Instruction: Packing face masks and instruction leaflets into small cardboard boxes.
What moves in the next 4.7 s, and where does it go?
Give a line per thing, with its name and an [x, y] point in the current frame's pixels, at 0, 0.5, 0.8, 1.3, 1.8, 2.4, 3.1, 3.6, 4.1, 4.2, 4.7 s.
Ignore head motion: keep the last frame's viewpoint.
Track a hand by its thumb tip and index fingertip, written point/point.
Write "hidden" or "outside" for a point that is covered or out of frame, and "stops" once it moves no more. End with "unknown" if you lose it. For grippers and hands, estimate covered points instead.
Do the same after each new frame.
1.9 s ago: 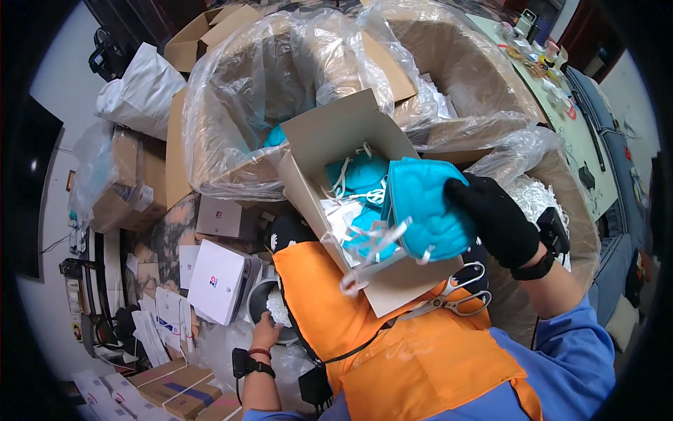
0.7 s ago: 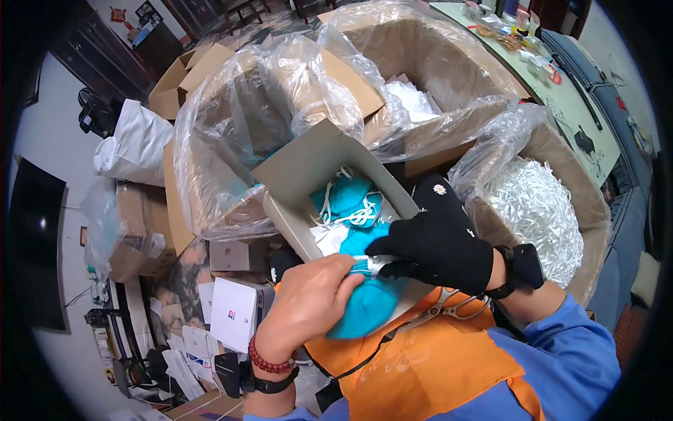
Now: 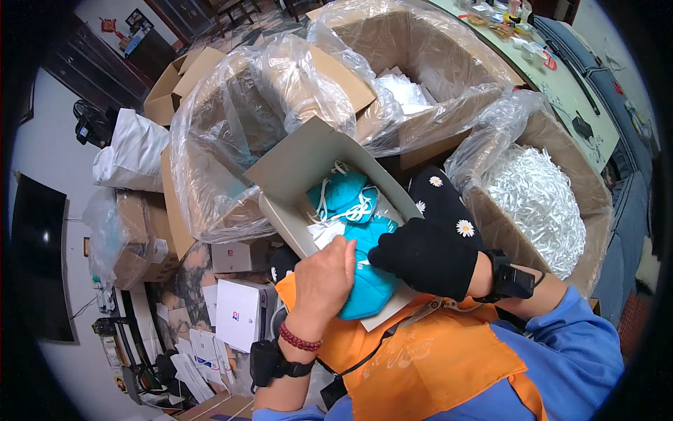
stack of teal face masks: [365, 286] [355, 275] [302, 263] [340, 285] [284, 250] [303, 291] [340, 275] [320, 272] [342, 264] [332, 283] [310, 249]
bunch of white mask straps: hidden hidden [389, 223] [352, 247] [359, 267] [367, 291] [359, 240] [361, 302] [370, 249] [359, 262] [342, 292]
left hand: [356, 244]/[343, 255] [340, 234]/[333, 248] [269, 219]/[276, 231] [327, 232]/[318, 246] [250, 213]/[261, 224] [261, 225]/[312, 255] [334, 234]/[330, 251] [300, 204]/[303, 226] [312, 195]/[331, 228] [301, 200]/[328, 209] [290, 184]/[300, 219]
right hand: [397, 265]/[383, 259] [398, 301]/[383, 298] [408, 229]/[394, 217] [344, 250]/[334, 240] [384, 384]/[375, 385] [333, 276]/[336, 265] [358, 262]/[359, 240] [361, 324]/[364, 311] [358, 269]/[357, 232] [348, 280]/[342, 239] [336, 281]/[317, 266]

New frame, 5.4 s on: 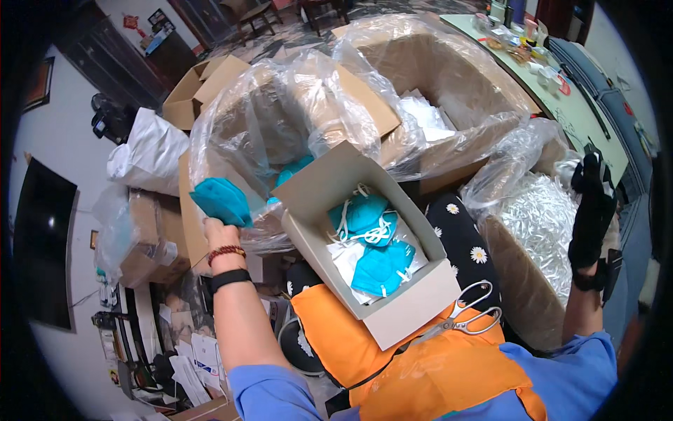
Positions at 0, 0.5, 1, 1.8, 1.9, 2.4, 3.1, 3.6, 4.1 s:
stack of teal face masks: [364, 217] [364, 217] [351, 212] [346, 219] [346, 223] [358, 249] [358, 226] [410, 170] [407, 178]
left hand: [207, 210]/[214, 202] [312, 167]/[308, 165] [380, 217]/[365, 206] [345, 231]/[340, 209] [345, 235]/[338, 212] [344, 249]/[349, 234] [365, 240]/[363, 221] [368, 240]/[353, 234] [380, 273]/[371, 259]
right hand: [588, 166]/[586, 158] [569, 229]/[570, 204] [585, 223]/[592, 222] [522, 188]/[526, 186] [509, 189]/[514, 186] [410, 244]/[402, 236] [410, 238]/[405, 225] [434, 188]/[430, 184] [434, 192]/[432, 180]

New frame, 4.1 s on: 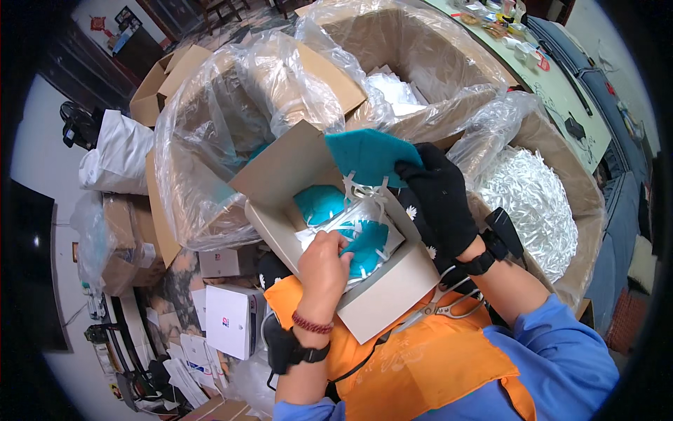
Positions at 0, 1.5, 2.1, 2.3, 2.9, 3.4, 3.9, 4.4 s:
stack of teal face masks: [370, 158] [351, 247] [368, 272] [367, 266] [364, 253] [420, 167] [403, 170] [442, 168]
left hand: [351, 262]/[340, 247] [335, 228]/[329, 214] [326, 234]/[338, 235] [329, 234]/[332, 230] [349, 232]/[338, 225] [313, 261]/[317, 266] [361, 288]/[367, 273] [353, 281]/[368, 284]
right hand: [401, 171]/[398, 159] [363, 254]/[361, 222] [371, 268]/[364, 245] [368, 259]/[368, 241] [373, 251]/[386, 230] [423, 175]/[413, 166] [414, 166]/[397, 160] [462, 154]/[424, 151]

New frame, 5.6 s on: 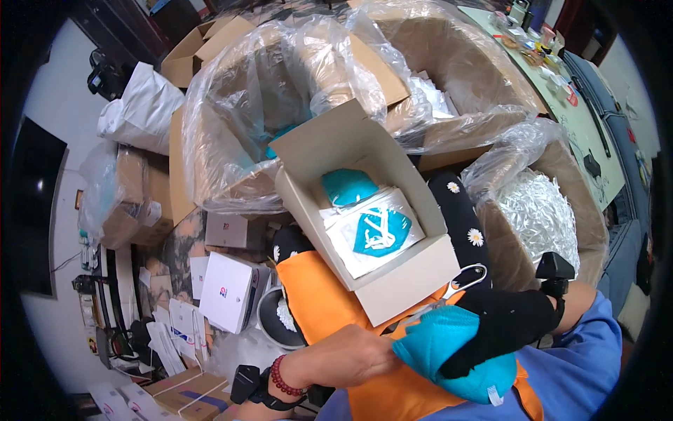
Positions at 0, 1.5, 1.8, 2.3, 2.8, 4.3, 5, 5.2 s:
stack of teal face masks: [452, 353] [441, 153] [447, 137] [436, 127] [387, 293] [435, 364] [474, 223] [476, 210]
left hand: [392, 365]/[393, 362] [394, 279]/[404, 270] [393, 275]/[402, 285] [389, 260]/[401, 272] [365, 270]/[366, 260] [392, 371]/[403, 355] [258, 320]/[267, 322] [254, 313]/[270, 313]
right hand: [433, 358]/[396, 324] [452, 142]/[425, 145] [459, 130]/[441, 120] [451, 114]/[431, 107] [403, 284]/[403, 286] [417, 332]/[390, 315] [500, 213]/[484, 201] [490, 210]/[482, 200]

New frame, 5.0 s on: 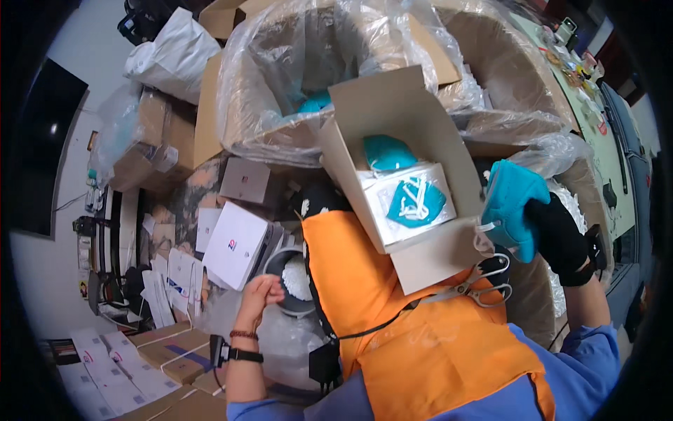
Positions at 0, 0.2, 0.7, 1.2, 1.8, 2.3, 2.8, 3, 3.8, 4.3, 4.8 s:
stack of teal face masks: [512, 207] [514, 196] [482, 180] [449, 192] [434, 248] [422, 254] [412, 223] [340, 189] [394, 217] [353, 201] [392, 200]
bunch of white mask straps: hidden hidden hidden hidden hidden hidden hidden [441, 289] hidden hidden [473, 173]
left hand: [267, 279]/[275, 283] [262, 272]/[279, 274] [274, 253]/[282, 262] [442, 204]/[438, 195] [416, 232]/[424, 207] [420, 200]/[403, 214] [401, 169]/[389, 179] [319, 133]/[318, 144] [388, 155]/[381, 183] [320, 132]/[341, 165] [342, 142]/[358, 165]
right hand: [538, 201]/[523, 189] [528, 197]/[520, 188] [501, 156]/[467, 159] [468, 198]/[453, 192] [446, 242]/[440, 198] [451, 230]/[443, 222] [447, 262]/[439, 258] [443, 281]/[433, 270] [438, 258]/[421, 257] [401, 255]/[401, 185] [451, 193]/[432, 157]

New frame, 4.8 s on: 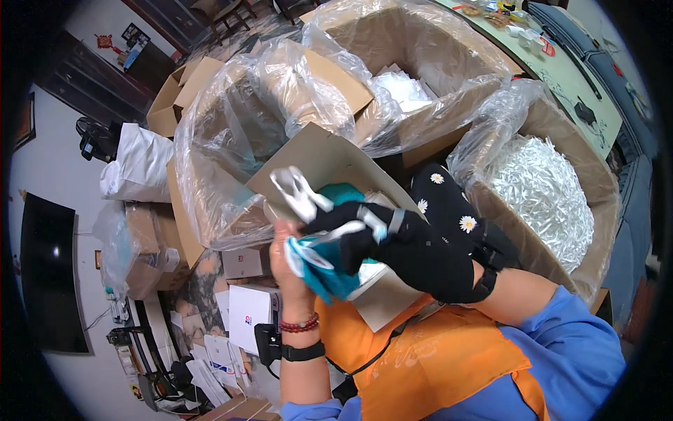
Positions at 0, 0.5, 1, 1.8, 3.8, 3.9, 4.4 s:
stack of teal face masks: [321, 266] [256, 281] [331, 292] [352, 271] hidden hidden hidden
bunch of white mask straps: [373, 223] [404, 248] [377, 252] [377, 234] hidden hidden hidden
left hand: [276, 224]/[295, 239] [218, 237]/[247, 249] [301, 230]/[331, 224] [326, 217]/[325, 233] [229, 168]/[226, 164] [251, 167]/[248, 163] [347, 248]/[338, 227]
right hand: [350, 255]/[328, 226] [377, 237]/[367, 240] [351, 287]/[357, 283] [369, 261]/[359, 237] [568, 193]/[577, 190] [570, 193]/[580, 197] [584, 184]/[588, 172]

